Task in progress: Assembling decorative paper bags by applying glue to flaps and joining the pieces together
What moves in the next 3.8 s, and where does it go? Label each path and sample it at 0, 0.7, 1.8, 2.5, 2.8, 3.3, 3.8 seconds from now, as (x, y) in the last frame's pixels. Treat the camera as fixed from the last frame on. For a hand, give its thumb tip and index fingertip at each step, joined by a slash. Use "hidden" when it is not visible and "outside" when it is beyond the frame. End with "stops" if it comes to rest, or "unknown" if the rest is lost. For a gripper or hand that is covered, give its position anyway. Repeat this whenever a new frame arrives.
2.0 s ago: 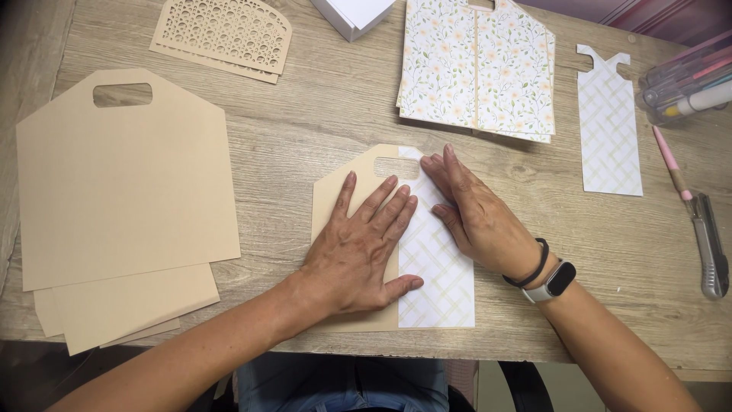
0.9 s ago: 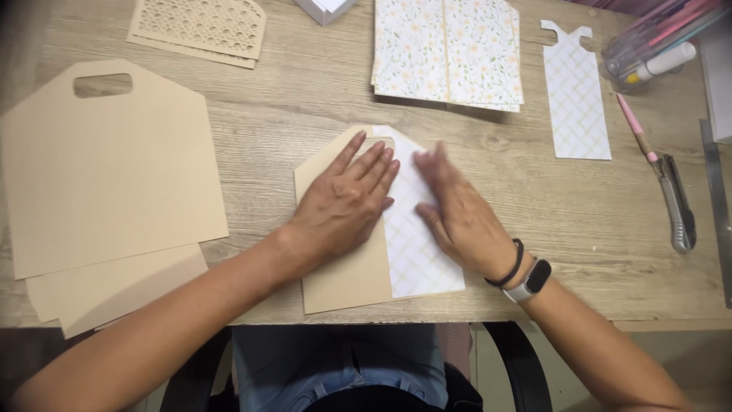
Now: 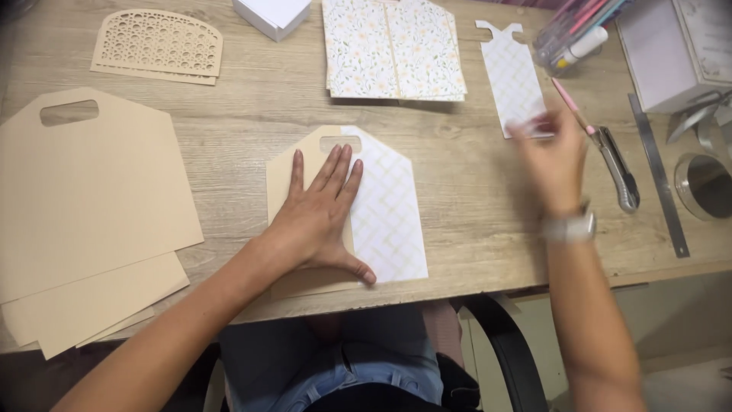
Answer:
stack of plaid paper pieces: (515, 84) (529, 87) (415, 106) (422, 126) (420, 137) (427, 134) (451, 130)
left hand: (374, 288)/(361, 161) (384, 234)/(375, 152) (363, 112)/(353, 98) (384, 136)/(362, 103) (383, 125)/(381, 67) (375, 107)/(393, 126) (393, 119)/(395, 114)
right hand: (511, 127)/(534, 122) (546, 125)/(566, 105) (459, 142)/(475, 119) (460, 145)/(452, 146) (454, 153)/(448, 155) (462, 151)/(455, 156) (478, 149)/(472, 156)

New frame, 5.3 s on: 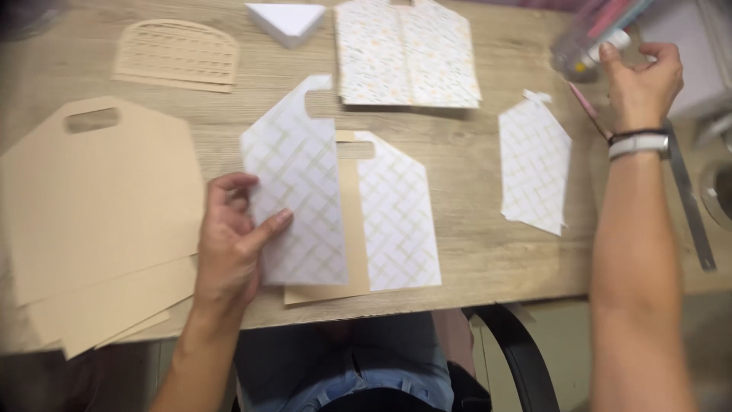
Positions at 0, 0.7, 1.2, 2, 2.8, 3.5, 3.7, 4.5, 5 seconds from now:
single plaid paper half-panel: (297, 189) (271, 171) (254, 163) (262, 164) (266, 157) (286, 157) (292, 155) (311, 186) (315, 187)
white glue bottle with yellow tip: (604, 50) (476, 168) (377, 245) (363, 246) (307, 292) (306, 259) (311, 243) (314, 155) (330, 95)
left hand: (289, 217)/(249, 180) (226, 175)/(306, 124) (215, 212)/(294, 110) (221, 205)/(299, 115) (245, 203)/(301, 122) (269, 219)/(317, 125) (272, 221)/(329, 134) (298, 242)/(344, 168) (293, 256)/(349, 148)
right hand: (604, 47)/(641, 48) (496, 174)/(501, 154) (400, 238)/(408, 226) (385, 241)/(395, 231) (339, 287)/(352, 265) (339, 250)/(357, 229) (342, 235)/(358, 213) (331, 152)/(358, 133) (340, 83)/(364, 78)

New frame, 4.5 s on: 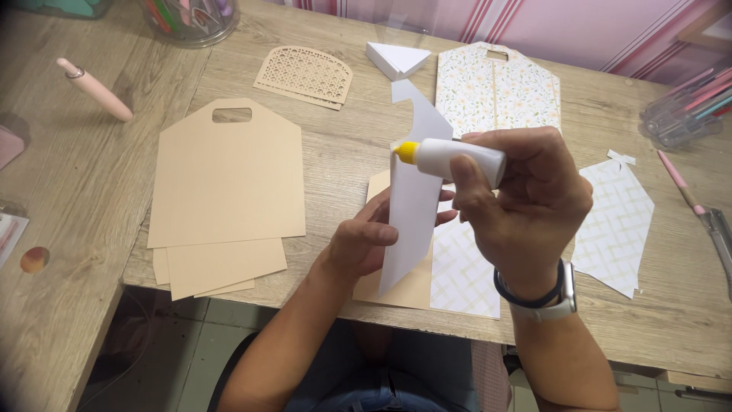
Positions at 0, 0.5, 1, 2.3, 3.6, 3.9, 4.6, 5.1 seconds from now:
single plaid paper half-panel: (414, 192) (418, 193) (422, 192) (408, 182) (401, 184) (405, 190) (366, 177) (396, 150)
white glue bottle with yellow tip: (453, 160) (474, 116) (468, 91) (487, 159) (480, 195) (483, 145) outside (669, 108)
left hand: (397, 237)/(442, 184) (395, 245)/(448, 168) (398, 244)/(450, 177) (389, 242)/(433, 167) (382, 225)/(441, 154) (389, 233)/(435, 159) (359, 225)/(393, 151) (431, 217)/(348, 114)
right hand: (456, 162)/(481, 151) (482, 109)/(500, 108) (471, 78)/(492, 82) (496, 148)/(507, 158) (485, 189)/(496, 196) (484, 140)/(497, 140) outside (674, 85)/(654, 111)

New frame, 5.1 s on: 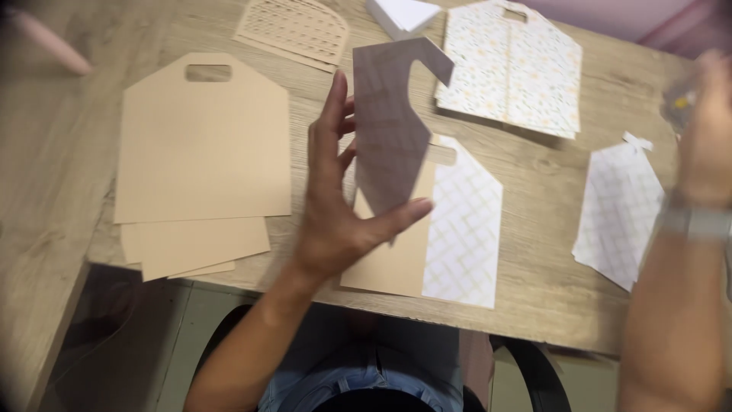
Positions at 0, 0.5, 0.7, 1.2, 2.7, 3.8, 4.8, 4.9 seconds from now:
tan bag panel with plaid half attached: (427, 225) (427, 225) (427, 225) (462, 208) (454, 219) stops
single plaid paper half-panel: (391, 128) (433, 152) (630, 168) (438, 247) (417, 231) stops
left hand: (428, 208)/(333, 80) (459, 225)/(334, 73) (342, 227)/(378, 190) (382, 248)/(380, 212) (387, 230)/(383, 199) (379, 232)/(382, 201) stops
right hand: (711, 60)/(682, 90) (481, 206)/(493, 209) (617, 236)/(616, 241) (481, 262)/(477, 274) (464, 276)/(458, 285) (459, 272)/(456, 284) (462, 275)/(463, 288) (461, 274)/(463, 288)

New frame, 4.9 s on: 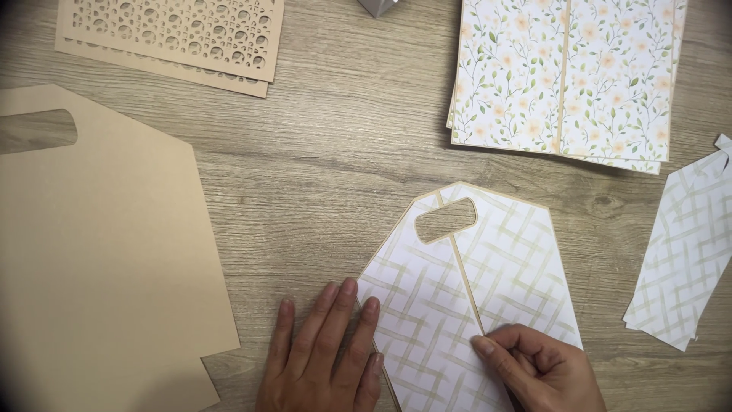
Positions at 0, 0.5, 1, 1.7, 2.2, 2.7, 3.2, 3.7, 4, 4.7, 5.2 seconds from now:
single plaid paper half-panel: (424, 315) (424, 315) (424, 314) (432, 323) (437, 346) (429, 380) (431, 407) outside stops
left hand: (375, 354)/(376, 304) (379, 355)/(377, 304) (381, 355)/(375, 303) (412, 292)/(404, 232) (422, 326)/(400, 233) (410, 356)/(398, 233) (410, 363)/(399, 231) (407, 366)/(398, 229) (411, 370)/(402, 231) (408, 363)/(413, 241) outside
right hand: (480, 343)/(482, 362) (479, 344)/(482, 366) (479, 342)/(482, 366) (480, 339)/(481, 356) (475, 338)/(474, 357) (468, 342)/(476, 350) (464, 342)/(478, 357) (501, 357)/(515, 334) outside (469, 410)/(473, 402) outside

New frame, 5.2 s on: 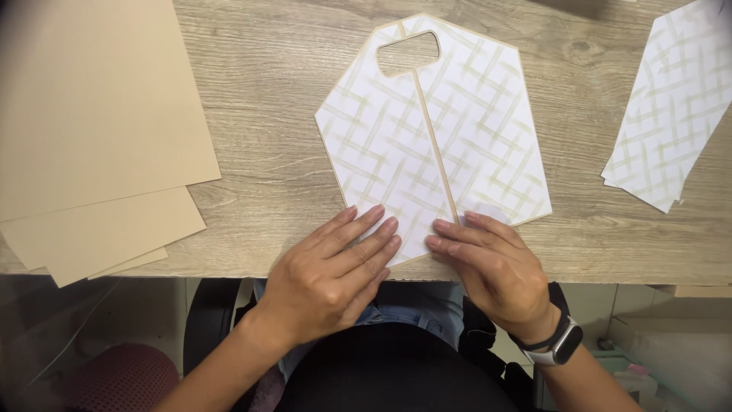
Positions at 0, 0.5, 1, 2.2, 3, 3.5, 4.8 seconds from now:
tan bag panel with plaid half attached: (437, 144) (437, 144) (437, 144) (429, 164) stops
left hand: (388, 265)/(401, 238) (389, 271)/(401, 244) (389, 270)/(401, 245) (365, 223)/(363, 124) (403, 50)/(399, 43) (431, 56)/(416, 38) (430, 44)/(411, 40)
right hand: (443, 253)/(448, 248) (444, 251)/(446, 247) (443, 251)/(444, 249) (426, 171)/(434, 103) (441, 101)/(485, 13) (403, 221)/(404, 152) (407, 202)/(412, 137)

